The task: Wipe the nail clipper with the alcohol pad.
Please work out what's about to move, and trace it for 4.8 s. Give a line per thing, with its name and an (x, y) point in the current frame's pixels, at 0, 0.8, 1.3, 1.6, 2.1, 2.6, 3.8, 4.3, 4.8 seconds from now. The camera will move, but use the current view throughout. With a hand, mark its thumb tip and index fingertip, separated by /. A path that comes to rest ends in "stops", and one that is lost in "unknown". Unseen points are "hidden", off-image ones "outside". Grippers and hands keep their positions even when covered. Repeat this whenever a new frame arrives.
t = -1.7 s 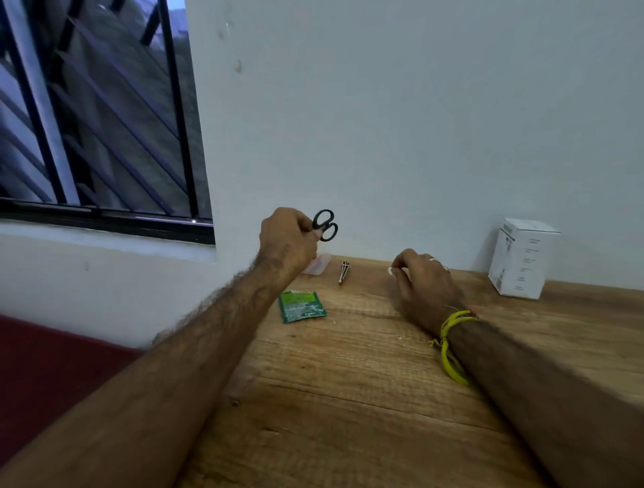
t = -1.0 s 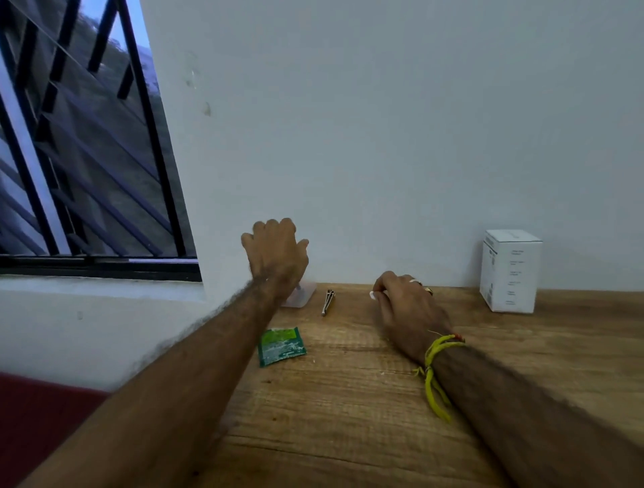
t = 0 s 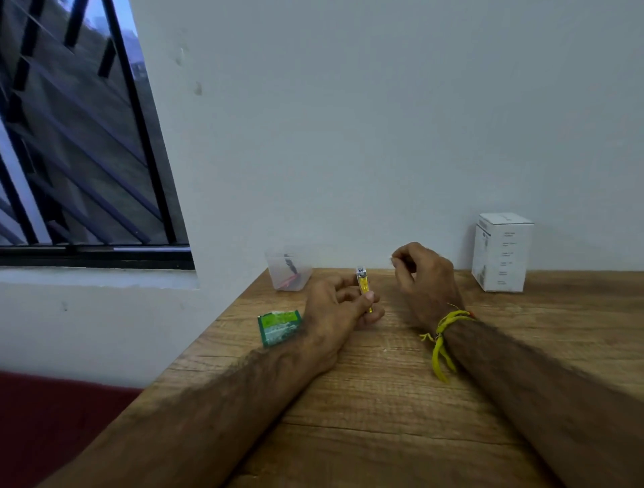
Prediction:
silver and yellow nail clipper: (364, 287) (371, 296) (376, 296) (376, 297) (371, 295) (370, 295) (367, 300) (370, 296) (369, 295)
small white alcohol pad: (392, 261) (365, 273) (373, 271) (370, 274) (369, 281) (369, 282) (366, 295) (369, 296) (372, 296)
left hand: (371, 299)/(364, 286) (380, 309)/(374, 291) (381, 310)/(377, 290) (382, 310)/(378, 291) (381, 312)/(379, 290) (382, 318)/(380, 295) (383, 318)/(378, 297) (384, 313)/(377, 294) (379, 324)/(377, 294)
right hand: (398, 262)/(397, 262) (375, 274)/(371, 275) (380, 272)/(375, 271) (382, 275)/(376, 275) (376, 282)/(373, 283) (374, 283)/(375, 285) (375, 292)/(375, 293) (377, 292)/(378, 295) (379, 297)/(378, 297)

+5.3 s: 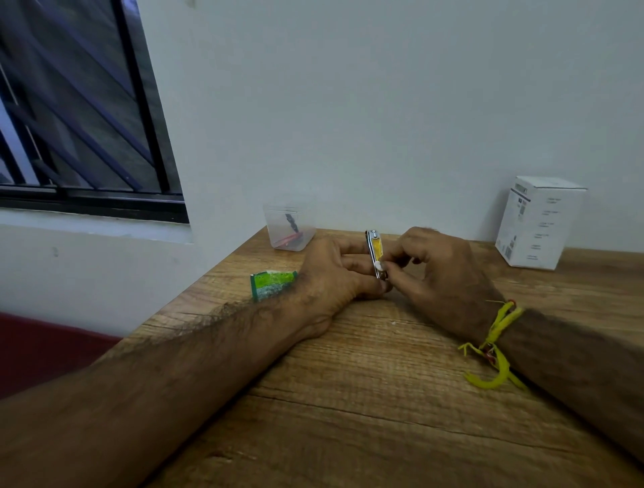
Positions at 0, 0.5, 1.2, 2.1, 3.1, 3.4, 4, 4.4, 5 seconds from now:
silver and yellow nail clipper: (376, 256) (375, 255) (370, 258) (374, 251) (377, 250) (382, 253) (380, 249) (401, 263) (385, 256)
small white alcohol pad: (378, 267) (378, 268) (375, 278) (393, 248) hidden hidden (413, 240) hidden hidden
left hand: (385, 296)/(383, 259) (378, 276)/(381, 258) (370, 248)/(369, 257) (381, 258)/(371, 242) (386, 266)/(377, 251) (389, 268)/(384, 253) (380, 261)/(385, 257) (394, 284)/(394, 276) (389, 296)/(394, 271)
right hand: (385, 266)/(383, 266) (385, 269)/(380, 267) (382, 275)/(380, 274) (396, 244)/(398, 248) (385, 255)/(377, 260) (387, 259)/(385, 260) (413, 228)/(412, 236) (425, 216)/(419, 233) (398, 227)/(391, 246)

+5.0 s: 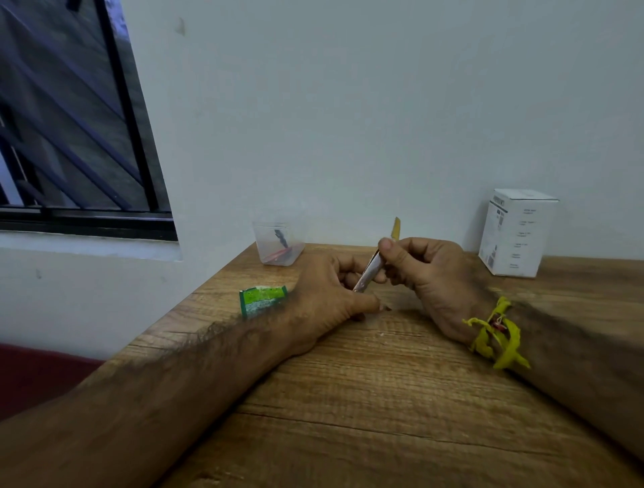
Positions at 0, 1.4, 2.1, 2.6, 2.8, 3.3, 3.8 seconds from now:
small white alcohol pad: hidden (374, 257) (381, 239) (377, 243) (372, 245) (367, 251) (368, 257)
left hand: (378, 308)/(382, 283) (383, 268)/(400, 277) (377, 279)/(379, 266) (387, 283)/(379, 268) (389, 285)/(380, 270) (387, 286)/(374, 271) (388, 293)/(376, 271)
right hand: (384, 240)/(377, 259) (388, 239)/(377, 258) (394, 242)/(396, 230) (390, 249)/(386, 242) (388, 249)/(384, 246) (383, 253)/(375, 251) (383, 255)/(379, 252)

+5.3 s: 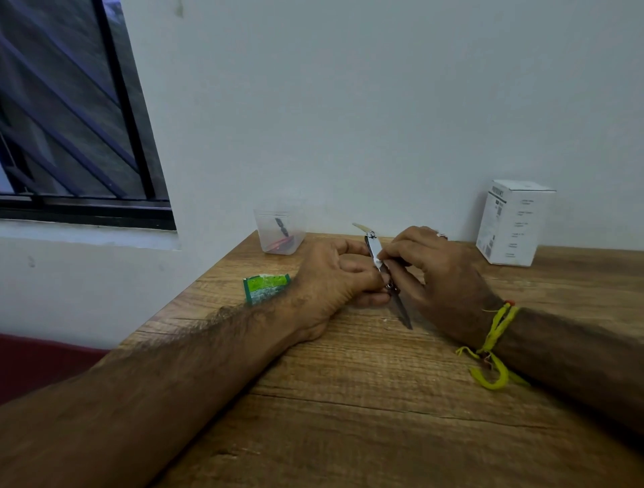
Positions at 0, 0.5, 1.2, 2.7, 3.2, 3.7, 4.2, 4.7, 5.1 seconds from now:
silver and yellow nail clipper: (379, 261) (374, 257) (368, 255) (363, 258) (363, 260) (362, 258) (361, 258) stops
small white alcohol pad: (378, 262) (374, 273) (375, 281) (377, 298) (379, 296) (383, 303) (388, 309) (391, 312) (393, 300)
left hand: (390, 282)/(377, 259) (363, 266)/(379, 259) (371, 251)/(366, 252) (367, 250)/(355, 249) (366, 250)/(354, 248) (366, 251)/(354, 248) (365, 250)/(354, 249) stops
right hand: (393, 257)/(387, 258) (387, 265)/(384, 265) (388, 274)/(380, 272) (387, 291)/(386, 290) (386, 294)/(388, 296) (387, 298)/(392, 302) (389, 311)/(395, 310) (391, 313)/(394, 312) (395, 292)/(402, 293)

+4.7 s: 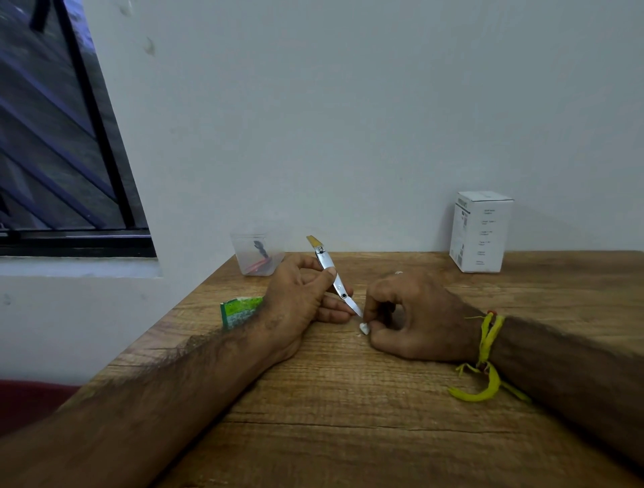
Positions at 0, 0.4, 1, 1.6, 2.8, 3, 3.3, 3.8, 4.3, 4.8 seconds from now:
silver and yellow nail clipper: (333, 275) (331, 272) (356, 293) (372, 301) (383, 320) (385, 319) (380, 319) (376, 314) (372, 308) (370, 305)
small white alcohol pad: (364, 328) (366, 316) (373, 254) (362, 258) (374, 247) (377, 245) (367, 257) (366, 261) (363, 271) (364, 272)
left hand: (335, 268)/(327, 267) (334, 266)/(328, 265) (364, 278)/(380, 278) (382, 286)/(382, 269) (388, 310)/(391, 295) (386, 310)/(390, 294) (383, 307)/(390, 294) (379, 301)/(385, 288) (379, 306)/(383, 283) (374, 304)/(376, 274)
right hand: (364, 329)/(368, 327) (367, 308)/(374, 308) (379, 256)/(378, 256) (376, 258)/(371, 255) (382, 250)/(379, 248) (384, 250)/(381, 248) (380, 255)/(376, 253) (378, 261)/(374, 259) (376, 267)/(370, 265) (377, 265)/(368, 266)

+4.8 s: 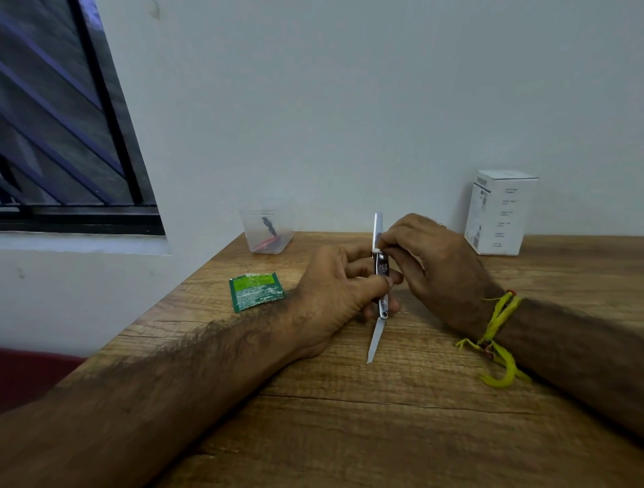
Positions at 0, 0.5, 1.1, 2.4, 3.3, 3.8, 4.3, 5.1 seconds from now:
silver and yellow nail clipper: (382, 284) (376, 275) (377, 275) (372, 266) (357, 260) (352, 258) (347, 250) (345, 252)
small white alcohol pad: (377, 250) (370, 247) (370, 251) (372, 255) (360, 275) (357, 283) (351, 287) (354, 287)
left hand: (387, 282)/(390, 252) (380, 265)/(383, 254) (387, 284)/(391, 257) (366, 279)/(383, 252) (355, 248)/(364, 244) (353, 247)/(360, 244) (348, 241)/(354, 247) (343, 244)/(348, 247)
right hand: (391, 243)/(382, 243) (385, 249)/(381, 248) (383, 249)/(380, 247) (379, 256)/(380, 258) (372, 272)/(367, 269) (368, 280)/(364, 279) (361, 287)/(363, 288) (364, 286)/(365, 287)

